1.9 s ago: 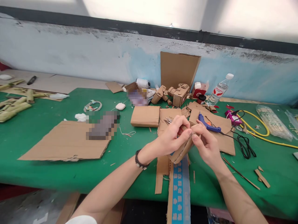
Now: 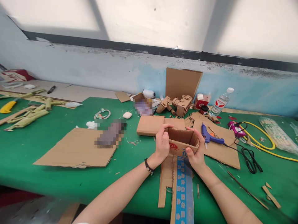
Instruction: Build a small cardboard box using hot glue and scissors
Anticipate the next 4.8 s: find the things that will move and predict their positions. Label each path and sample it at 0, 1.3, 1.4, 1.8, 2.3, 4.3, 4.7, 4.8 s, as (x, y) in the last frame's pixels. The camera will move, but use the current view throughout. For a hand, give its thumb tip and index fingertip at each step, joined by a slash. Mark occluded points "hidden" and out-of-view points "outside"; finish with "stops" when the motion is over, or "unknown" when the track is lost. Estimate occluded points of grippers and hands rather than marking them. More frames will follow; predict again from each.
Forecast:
folded cardboard box sleeve with red and blue print: (182, 142) (182, 141) (182, 140) (179, 141) (179, 139) (184, 136) (187, 135) (189, 136)
left hand: (167, 130)/(173, 128) (168, 132)/(175, 126) (168, 130)/(174, 125) (168, 127)/(175, 125) (169, 127)/(175, 123) (184, 145)/(180, 130) (187, 153)/(182, 126) (190, 157)/(185, 125)
right hand: (187, 148)/(193, 130) (186, 149)/(189, 132) (186, 146)/(189, 134) (177, 156)/(185, 156) (176, 153)/(179, 148) (195, 133)/(190, 128) (197, 130)/(194, 128) (203, 129)/(198, 126)

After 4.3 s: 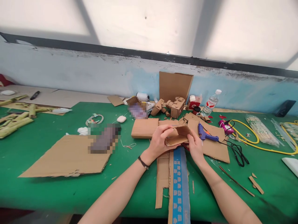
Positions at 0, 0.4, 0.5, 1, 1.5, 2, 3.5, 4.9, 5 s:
left hand: (179, 145)/(174, 131) (182, 152)/(175, 127) (184, 156)/(178, 126) (180, 145)/(169, 122) (182, 145)/(174, 126) (167, 131)/(171, 129) (171, 131)/(174, 131) (164, 132)/(166, 127) (164, 132)/(166, 128)
right hand: (188, 133)/(184, 129) (190, 130)/(187, 128) (195, 129)/(190, 126) (187, 134)/(184, 127) (187, 135)/(186, 128) (183, 136)/(183, 129) (182, 137)/(183, 131) (175, 142)/(181, 132) (176, 143)/(181, 132)

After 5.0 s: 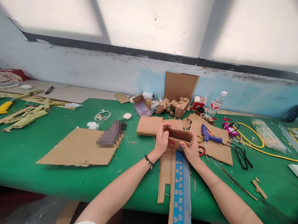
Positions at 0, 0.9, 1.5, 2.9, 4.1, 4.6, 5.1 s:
folded cardboard box sleeve with red and blue print: (178, 139) (183, 132) (185, 133) (184, 134) (182, 136) (184, 134) (181, 134)
left hand: (168, 130)/(170, 127) (178, 133)/(171, 115) (179, 134)/(171, 116) (174, 136)/(173, 120) (162, 127)/(171, 123) (164, 124)/(175, 122) (166, 123)/(175, 122)
right hand: (179, 141)/(185, 131) (190, 136)/(197, 119) (186, 136)/(203, 120) (187, 141)/(196, 120) (185, 140)/(190, 126) (185, 139)/(192, 130) (182, 138)/(191, 130)

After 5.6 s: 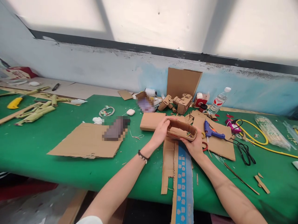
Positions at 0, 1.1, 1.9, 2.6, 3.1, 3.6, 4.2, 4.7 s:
folded cardboard box sleeve with red and blue print: (182, 131) (186, 132) (187, 133) (188, 129) stops
left hand: (171, 120)/(176, 121) (179, 132)/(175, 120) (175, 132)/(175, 123) (176, 129)/(178, 119) (178, 136)/(179, 123) (177, 137)/(176, 123) (181, 138)/(178, 122) (184, 138)/(179, 125)
right hand: (180, 137)/(190, 126) (189, 134)/(194, 122) (187, 135)/(198, 127) (190, 131)/(197, 122) (196, 132)/(198, 120) unknown

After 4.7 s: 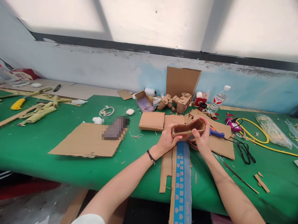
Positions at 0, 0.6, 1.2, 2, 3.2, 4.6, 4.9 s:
folded cardboard box sleeve with red and blue print: (188, 129) (186, 132) (185, 133) (180, 136) (178, 137) (179, 139) (178, 134)
left hand: (182, 137)/(177, 124) (184, 137)/(178, 124) (183, 138)/(178, 125) (188, 130)/(185, 135) (183, 129)/(184, 131) (185, 130)/(184, 134) (183, 123)/(182, 127)
right hand: (192, 128)/(199, 118) (188, 133)/(191, 123) (185, 135)/(190, 126) (185, 135)/(191, 122) (193, 126)/(190, 127) (190, 129)/(189, 128) (201, 125)/(196, 121)

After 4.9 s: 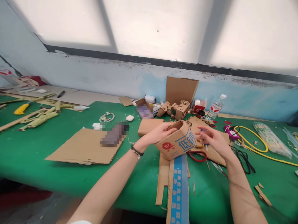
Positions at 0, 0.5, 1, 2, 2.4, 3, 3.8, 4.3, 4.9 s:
folded cardboard box sleeve with red and blue print: (176, 141) (189, 144) (190, 146) (188, 149) (189, 149) (185, 148) stops
left hand: (181, 130)/(180, 134) (186, 134)/(185, 138) (185, 137)/(184, 143) (183, 140)/(181, 142) (181, 136)/(180, 140) (181, 132)/(176, 138) (186, 141)/(178, 138) (181, 136)/(178, 136) (181, 134)/(181, 135)
right hand: (198, 132)/(194, 128) (196, 136)/(191, 132) (195, 138)/(195, 135) (193, 137)/(191, 137) (195, 137)/(193, 137) (191, 139)/(191, 138) (186, 143)/(188, 139) (185, 140)/(186, 139) (192, 136)/(190, 132)

